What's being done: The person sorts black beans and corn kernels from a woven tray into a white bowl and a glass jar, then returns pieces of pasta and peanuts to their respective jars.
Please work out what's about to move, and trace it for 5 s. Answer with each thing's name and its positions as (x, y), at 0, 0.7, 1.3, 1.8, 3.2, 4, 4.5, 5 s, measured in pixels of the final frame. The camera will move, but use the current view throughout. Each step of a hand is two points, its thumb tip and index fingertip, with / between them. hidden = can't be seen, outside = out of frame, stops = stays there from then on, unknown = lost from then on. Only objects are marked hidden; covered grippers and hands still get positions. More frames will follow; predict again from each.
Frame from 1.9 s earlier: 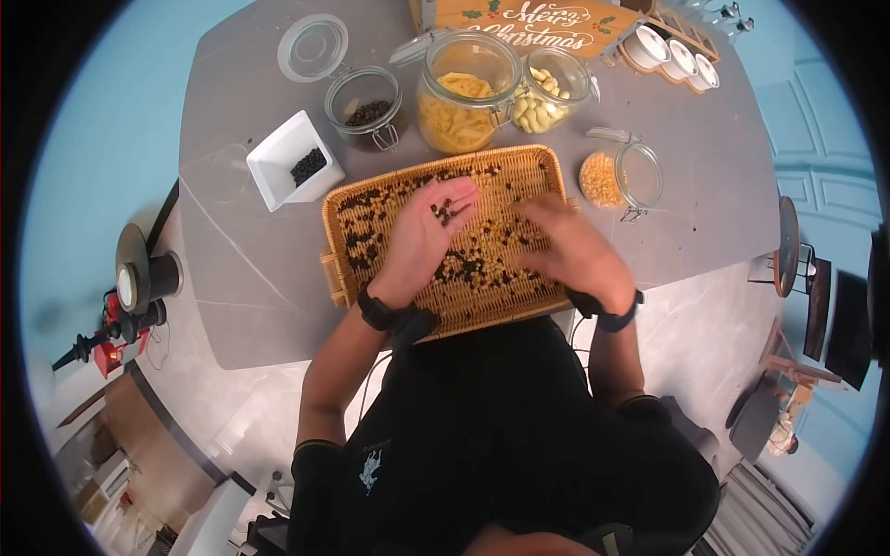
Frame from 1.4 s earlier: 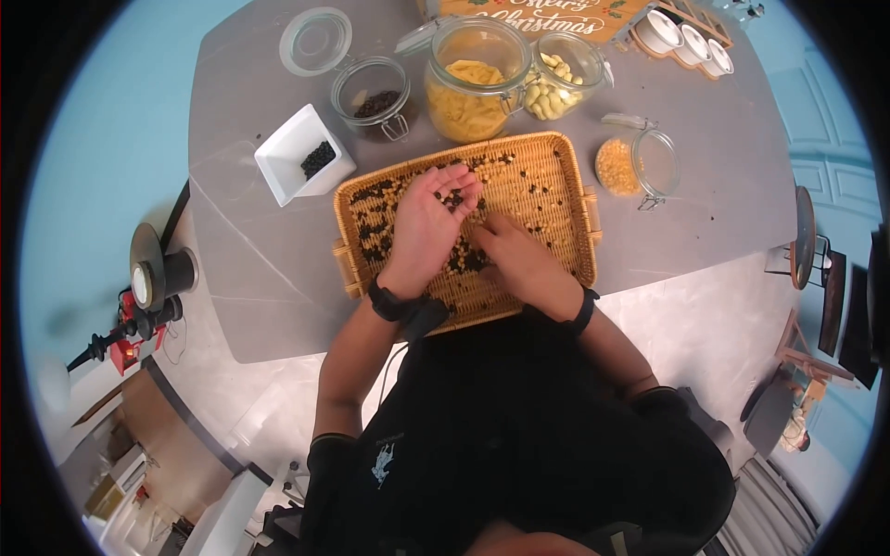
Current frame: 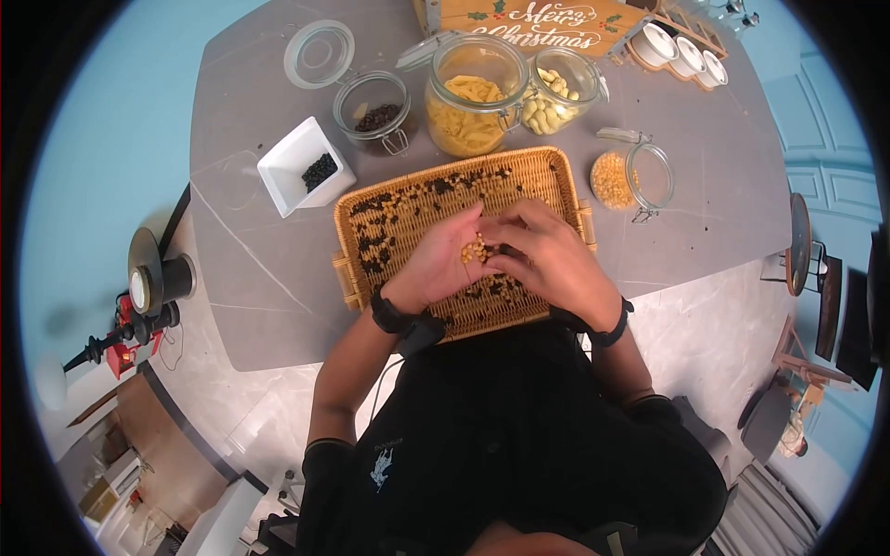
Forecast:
handful of yellow corn kernels: (473, 252) (478, 255) (482, 260) (481, 256) (455, 228) (455, 231) (452, 228) (443, 227)
small bunch of black beans: (489, 250) (496, 256) (496, 262) hidden (518, 216) (519, 202) (502, 211) (309, 165)
left hand: (473, 203)/(513, 221) (477, 203)/(520, 225) (490, 216)/(526, 232) (489, 213)/(522, 228) (482, 219)/(495, 195) (452, 203)/(479, 192) (484, 230)/(479, 196) (467, 217)/(461, 181)
right hand: (499, 262)/(487, 231) (512, 270)/(498, 242) (515, 276)/(508, 254) (514, 268)/(512, 254) (526, 216)/(515, 197) (568, 169)/(486, 152) (522, 184)/(482, 176) (312, 114)/(285, 136)

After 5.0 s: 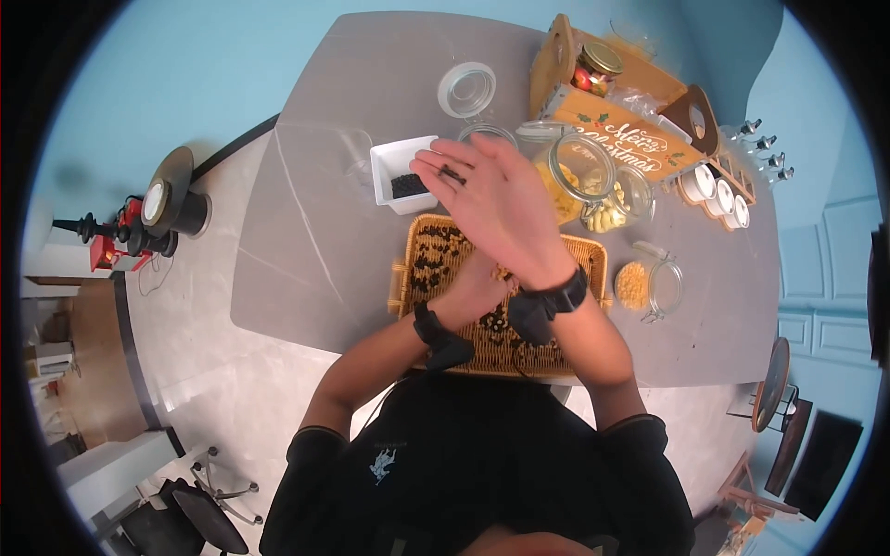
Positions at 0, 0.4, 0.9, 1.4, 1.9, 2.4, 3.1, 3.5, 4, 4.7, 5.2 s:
handful of yellow corn kernels: (502, 274) (504, 269) (513, 274) (522, 274) (525, 276) (529, 282) (528, 280) (530, 284) (534, 297) stops
pinch of black beans: hidden hidden (521, 277) (531, 284) (534, 288) (539, 292) (551, 298) (559, 291) (550, 298) (600, 293) hidden
left hand: (525, 273)/(530, 243) (516, 246)/(522, 241) (490, 216)/(548, 250) (494, 217)/(555, 249) (497, 221)/(557, 249) (509, 227)/(562, 258) (504, 224)/(563, 250) (507, 224)/(564, 254) (506, 226)/(570, 273) (507, 235)/(575, 284) (512, 234)/(576, 278)
right hand: (482, 139)/(439, 141) (486, 132)/(450, 130) (547, 290)/(544, 265) (533, 295)/(543, 285) (536, 303)/(541, 288) (539, 301)/(548, 293) (552, 305)/(552, 298) (556, 299)/(561, 284) (547, 308)/(553, 295) (603, 292)/(594, 289) (623, 289)/(605, 300)

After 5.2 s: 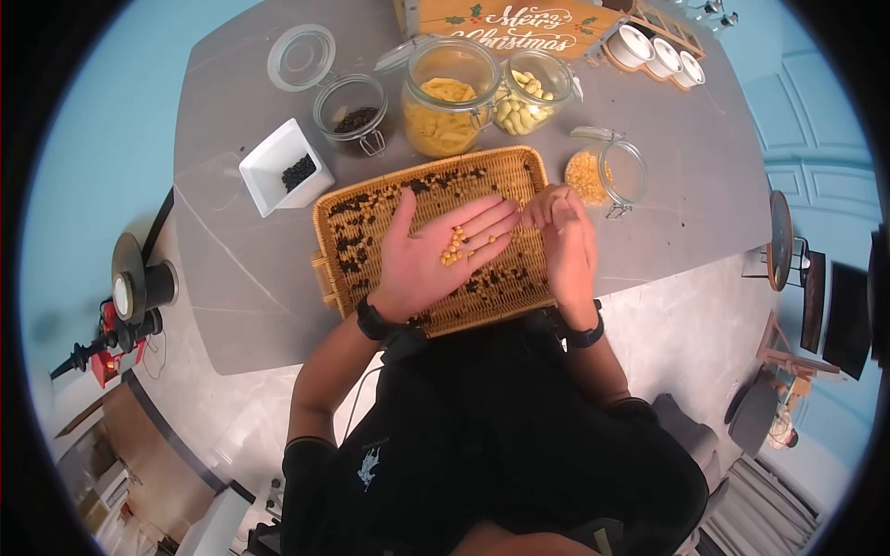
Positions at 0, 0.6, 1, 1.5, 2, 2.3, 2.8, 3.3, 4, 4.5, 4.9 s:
handful of yellow corn kernels: (453, 246) (454, 244) (451, 246) (442, 237) (436, 237) (437, 227) (424, 218) (411, 210) (394, 205) (398, 213) (420, 215)
left hand: (400, 183)/(501, 200) (403, 185)/(493, 192) (399, 187)/(495, 195) (405, 187)/(481, 182) (417, 188)/(468, 192) (431, 204)/(452, 192) (424, 196)/(442, 177) (422, 194)/(435, 179) (362, 190)/(383, 177) (372, 182)/(388, 192) (397, 180)/(428, 184)
right hand: (556, 197)/(539, 216) (475, 245)/(473, 228) (468, 241)/(466, 230) (530, 186)/(498, 186) (535, 183)/(502, 180) (518, 197)/(498, 180) (303, 187)/(292, 185) (463, 208)/(446, 184) (458, 278)/(434, 234) (445, 278)/(430, 265) (462, 249)/(455, 242)

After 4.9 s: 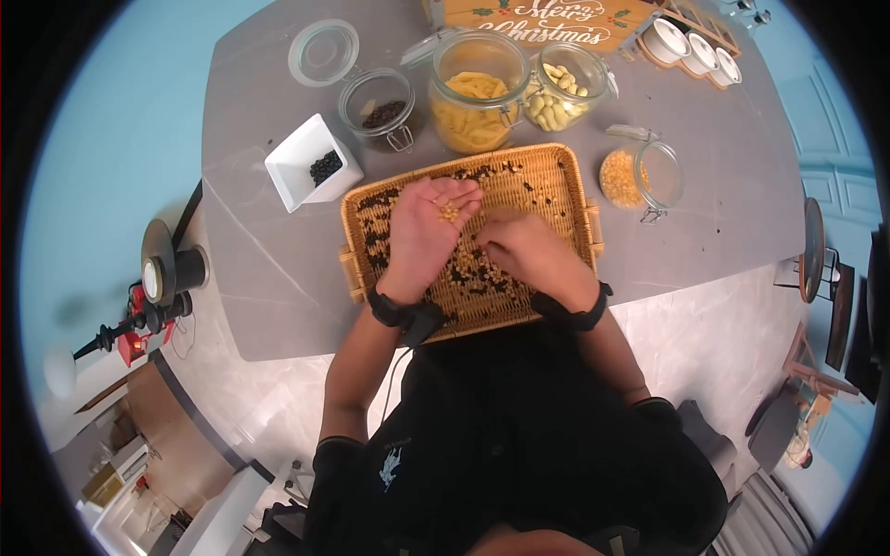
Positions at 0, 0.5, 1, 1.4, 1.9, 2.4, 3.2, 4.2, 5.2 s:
handful of yellow corn kernels: (449, 213) (480, 237) (483, 243) (485, 248) (488, 254) (483, 233) (481, 233) (487, 236) (489, 239)
small bunch of black beans: hidden (476, 224) (486, 231) (494, 243) (507, 239) (531, 208) hidden hidden hidden
left hand: (426, 177)/(457, 182) (461, 191)/(498, 194) (466, 188)/(516, 201) (469, 195)/(516, 211) (471, 193)/(521, 213) (460, 186)/(515, 201) (454, 185)/(507, 193) (458, 185)/(513, 198) (463, 186)/(515, 196)
right hand: (491, 249)/(485, 242) (501, 234)/(482, 207) (493, 244)/(482, 218) (492, 251)/(491, 229) (501, 240)/(495, 231) (536, 205)/(523, 190) (505, 243)/(511, 234) (527, 207)/(532, 199) (510, 221)/(505, 210)

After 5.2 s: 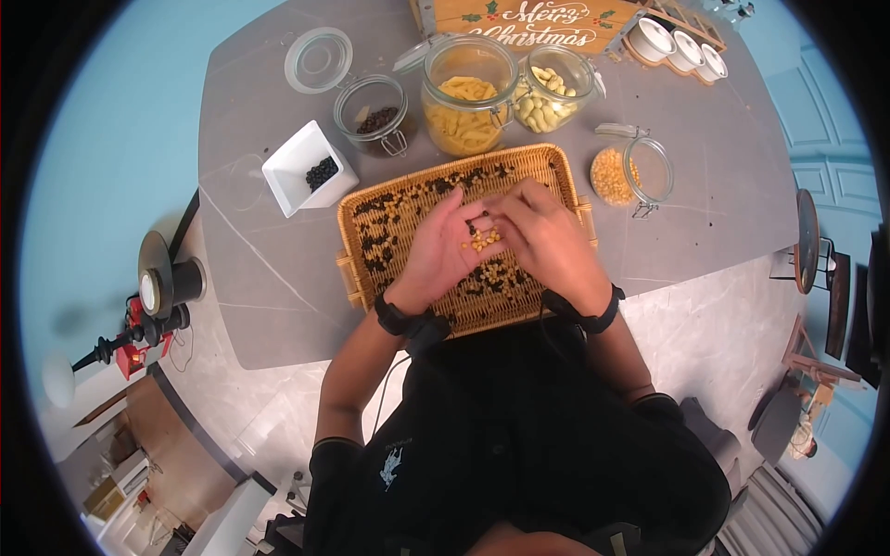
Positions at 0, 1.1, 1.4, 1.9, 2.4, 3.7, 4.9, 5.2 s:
handful of yellow corn kernels: (484, 239) (484, 241) (465, 230) (461, 228) (651, 167) hidden hidden hidden
left hand: (457, 187)/(508, 196) (458, 185)/(504, 189) (449, 195)/(486, 193) (457, 219)/(465, 189) (665, 129)/(668, 139) (574, 99)/(609, 116) (447, 160)/(489, 173) (465, 177)/(499, 184)
right hand: (504, 220)/(498, 209) (522, 224)/(505, 205) (523, 217)/(510, 201) (521, 234)/(516, 221) (539, 297)/(536, 284) (547, 294)/(545, 255) (483, 258)/(475, 244) (478, 232)/(458, 204)

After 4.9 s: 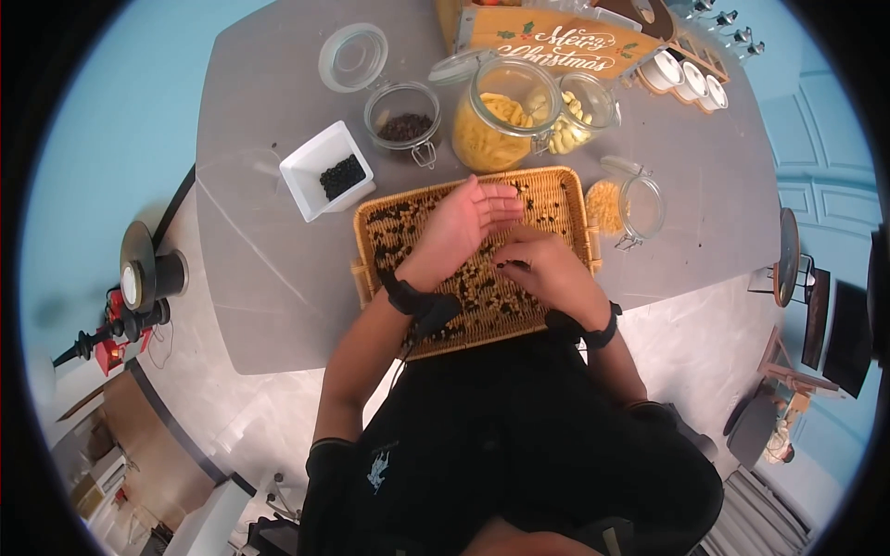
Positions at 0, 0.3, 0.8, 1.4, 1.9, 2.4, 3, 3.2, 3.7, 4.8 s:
left hand: (473, 176)/(512, 192) (488, 194)/(522, 204) (502, 194)/(540, 212) (511, 206)/(542, 221) (490, 189)/(538, 215) (501, 197)/(536, 224) (492, 185)/(548, 211) (496, 195)/(535, 212) (484, 188)/(534, 213) (496, 192)/(536, 222)
right hand: (504, 274)/(497, 260) (505, 251)/(491, 224) (529, 260)/(522, 229) (521, 262)/(524, 246) (526, 239)/(525, 223) (520, 243)/(525, 233) (644, 203)/(643, 188) (544, 245)/(536, 224) (512, 258)/(508, 236) (516, 257)/(508, 242)

